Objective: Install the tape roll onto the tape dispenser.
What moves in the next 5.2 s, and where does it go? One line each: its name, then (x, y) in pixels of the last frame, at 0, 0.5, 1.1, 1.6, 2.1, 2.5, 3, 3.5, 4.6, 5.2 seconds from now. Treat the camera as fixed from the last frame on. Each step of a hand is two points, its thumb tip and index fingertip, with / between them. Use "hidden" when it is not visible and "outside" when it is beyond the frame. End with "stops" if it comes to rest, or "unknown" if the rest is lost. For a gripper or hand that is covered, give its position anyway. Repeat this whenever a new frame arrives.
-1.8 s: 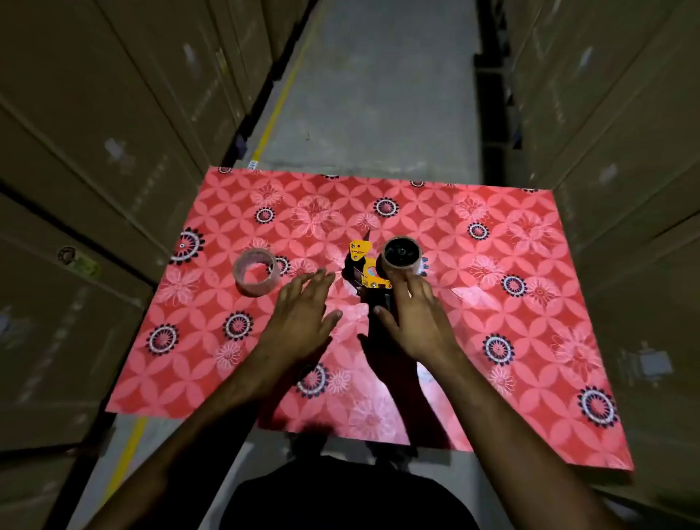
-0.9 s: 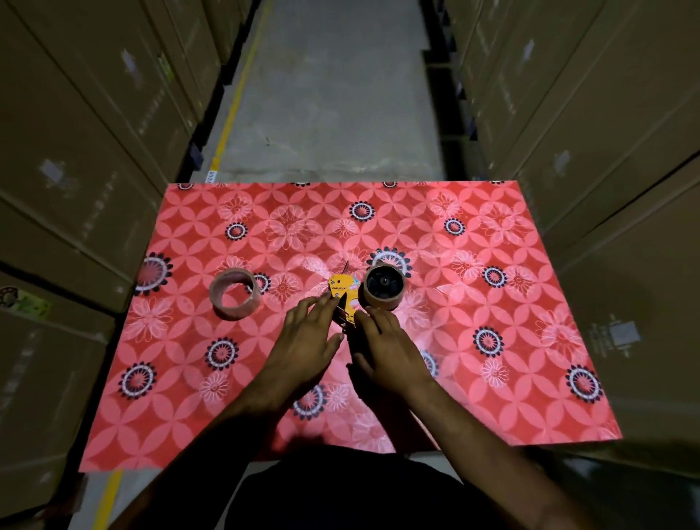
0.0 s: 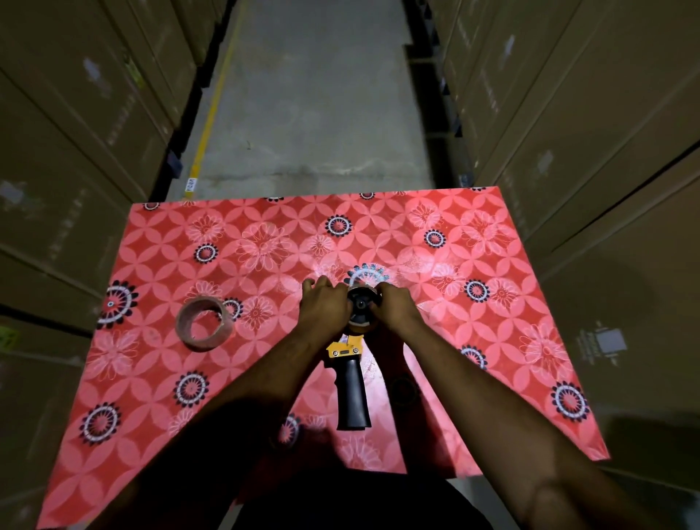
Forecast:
left hand: (348, 298)/(342, 293) (341, 298)/(342, 288) (352, 328)/(346, 293) (351, 333)/(344, 302) (353, 338)/(347, 303) (350, 335)/(346, 298) (352, 334)/(346, 298) (353, 336)/(349, 288) (364, 333)/(348, 294) (365, 333)/(352, 286)
right hand: (375, 305)/(377, 299) (375, 303)/(379, 294) (361, 339)/(369, 299) (363, 333)/(372, 291) (349, 339)/(374, 299) (354, 333)/(378, 296) (357, 332)/(374, 295) (354, 336)/(376, 295) (361, 326)/(371, 283) (360, 331)/(368, 287)

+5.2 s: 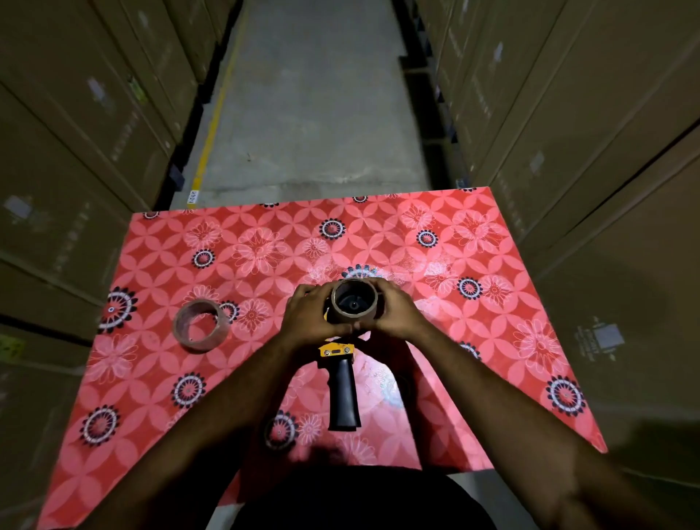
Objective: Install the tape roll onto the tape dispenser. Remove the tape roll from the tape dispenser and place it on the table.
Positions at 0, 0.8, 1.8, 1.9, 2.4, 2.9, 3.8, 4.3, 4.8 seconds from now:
clear tape roll: (354, 301) (356, 302) (355, 300) (355, 301) (361, 292) (430, 290) stops
clear tape roll: (200, 325) (200, 325) (200, 325) (200, 325) (200, 325) (200, 325) (200, 325) (201, 324) (236, 315)
left hand: (357, 330)/(345, 285) (357, 328)/(343, 288) (356, 328)/(344, 299) (359, 327)/(344, 298) (349, 335)/(340, 296) (371, 326)/(373, 294) (254, 364)/(253, 335) (190, 354)/(198, 338) (223, 331)/(228, 318)
right hand: (353, 329)/(360, 286) (349, 332)/(360, 284) (343, 331)/(364, 295) (351, 329)/(366, 290) (359, 320)/(370, 276) (418, 313)/(442, 281) (308, 336)/(308, 310) (210, 358)/(213, 337) (240, 332)/(248, 315)

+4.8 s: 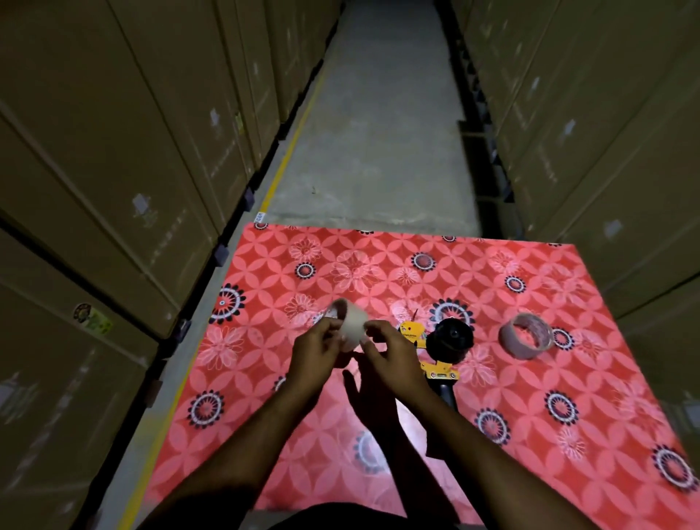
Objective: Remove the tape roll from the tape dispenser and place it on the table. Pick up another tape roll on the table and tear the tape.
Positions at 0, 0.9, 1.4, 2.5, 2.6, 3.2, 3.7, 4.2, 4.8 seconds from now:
clear tape roll: (347, 325) (422, 344) (420, 351) (430, 355) (430, 355) (425, 364) (422, 374) (427, 372) (421, 373)
left hand: (342, 337)/(347, 326) (417, 362)/(420, 347) (420, 357)/(423, 346) (439, 368)/(432, 358) (442, 367)/(431, 357) (421, 367)/(425, 369) (408, 352)/(407, 359) (423, 355)/(430, 355) (407, 351)/(412, 355)
right hand: (362, 339)/(365, 326) (435, 349)/(432, 344) (433, 354)/(427, 345) (441, 344)/(425, 355) (440, 341)/(425, 352) (433, 377)/(419, 356) (430, 384)/(414, 361) (432, 360)/(436, 369) (431, 370)/(431, 373)

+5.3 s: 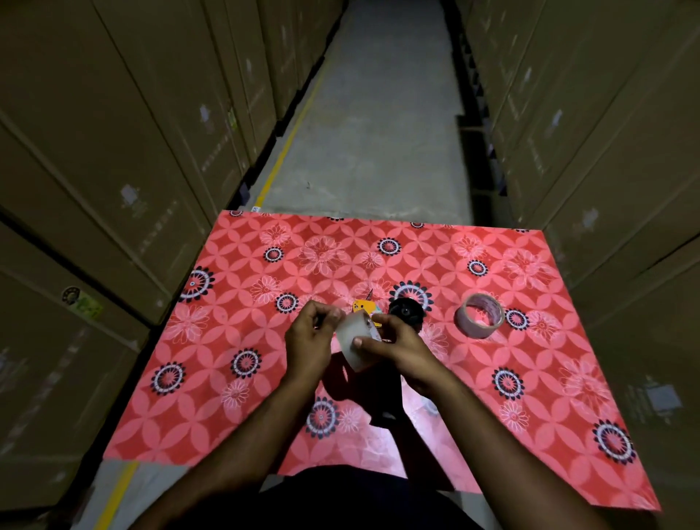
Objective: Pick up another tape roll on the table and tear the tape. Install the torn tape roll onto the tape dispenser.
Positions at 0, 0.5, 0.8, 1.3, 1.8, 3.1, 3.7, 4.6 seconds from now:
clear tape roll: (359, 340) (369, 332) (387, 320) (412, 313) (402, 307) (406, 309) (406, 313) (405, 316)
left hand: (337, 311)/(336, 319) (327, 300)/(331, 306) (336, 312)/(339, 312) (355, 335)/(346, 303) (394, 335)/(391, 283) (395, 336)/(399, 300) (364, 317)/(367, 292) (370, 363)/(342, 376)
right hand: (352, 341)/(365, 321) (364, 342)/(370, 307) (378, 342)/(392, 297) (400, 338)/(412, 281) (390, 325)/(401, 279) (398, 322)/(403, 289) (407, 326)/(421, 292) (381, 372)/(393, 331)

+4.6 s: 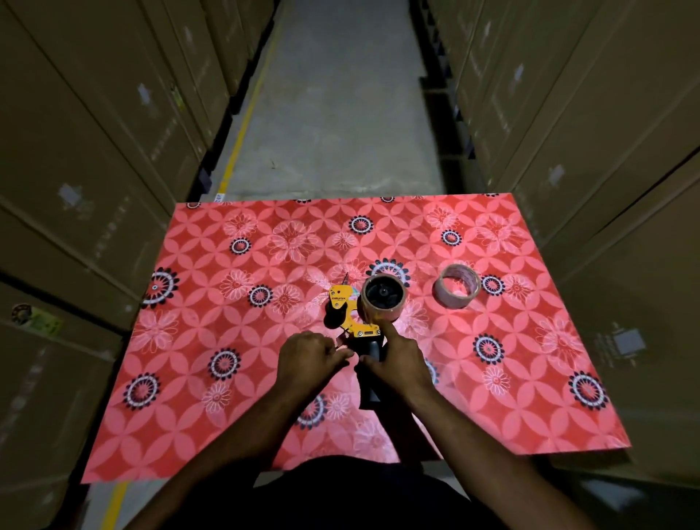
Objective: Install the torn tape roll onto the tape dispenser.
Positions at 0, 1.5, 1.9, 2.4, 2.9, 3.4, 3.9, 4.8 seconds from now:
yellow and black tape dispenser: (363, 326) (371, 327) (364, 330) (371, 323) (372, 325) stops
left hand: (352, 349)/(325, 366) (364, 311)/(355, 320) (348, 319)/(340, 329) (339, 337)/(336, 346) (330, 342)/(335, 343) (309, 338)/(305, 346) (315, 344)/(305, 349) (309, 345)/(300, 351)
right hand: (364, 356)/(372, 314) (374, 357)/(387, 318) (372, 360)/(390, 322) (375, 361)/(390, 337) (384, 345)/(394, 335) (392, 346)/(402, 334) (395, 350)/(401, 310) (357, 346)/(359, 306)

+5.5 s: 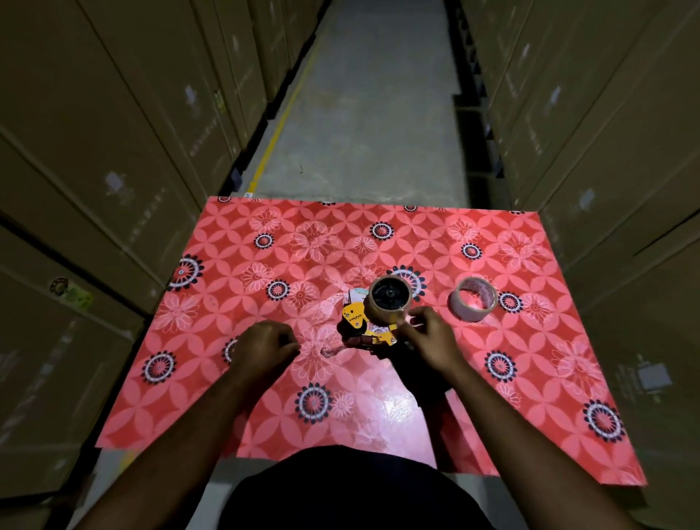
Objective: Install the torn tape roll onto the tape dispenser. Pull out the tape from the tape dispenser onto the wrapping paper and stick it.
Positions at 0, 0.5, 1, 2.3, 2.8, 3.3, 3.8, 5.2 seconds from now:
yellow and black tape dispenser: (382, 333) (387, 332) (387, 330) (352, 280) (331, 298) (303, 303) (295, 300) (294, 299)
clear tape roll: (388, 299) (389, 298) (390, 297) (360, 222) (335, 242) (304, 252) (291, 254) (286, 259)
left hand: (299, 348)/(290, 352) (311, 359)/(302, 368) (314, 369)/(309, 380) (293, 293)/(307, 303) (255, 307)/(272, 298) (239, 306)/(243, 303) (228, 299)/(232, 295) (239, 321)/(229, 290)
right hand: (398, 322)/(403, 317) (410, 319)/(386, 369) (388, 331)/(374, 365) (357, 277)/(366, 311) (336, 292)/(347, 324) (308, 296)/(321, 325) (296, 293)/(311, 317) (296, 296)/(323, 314)

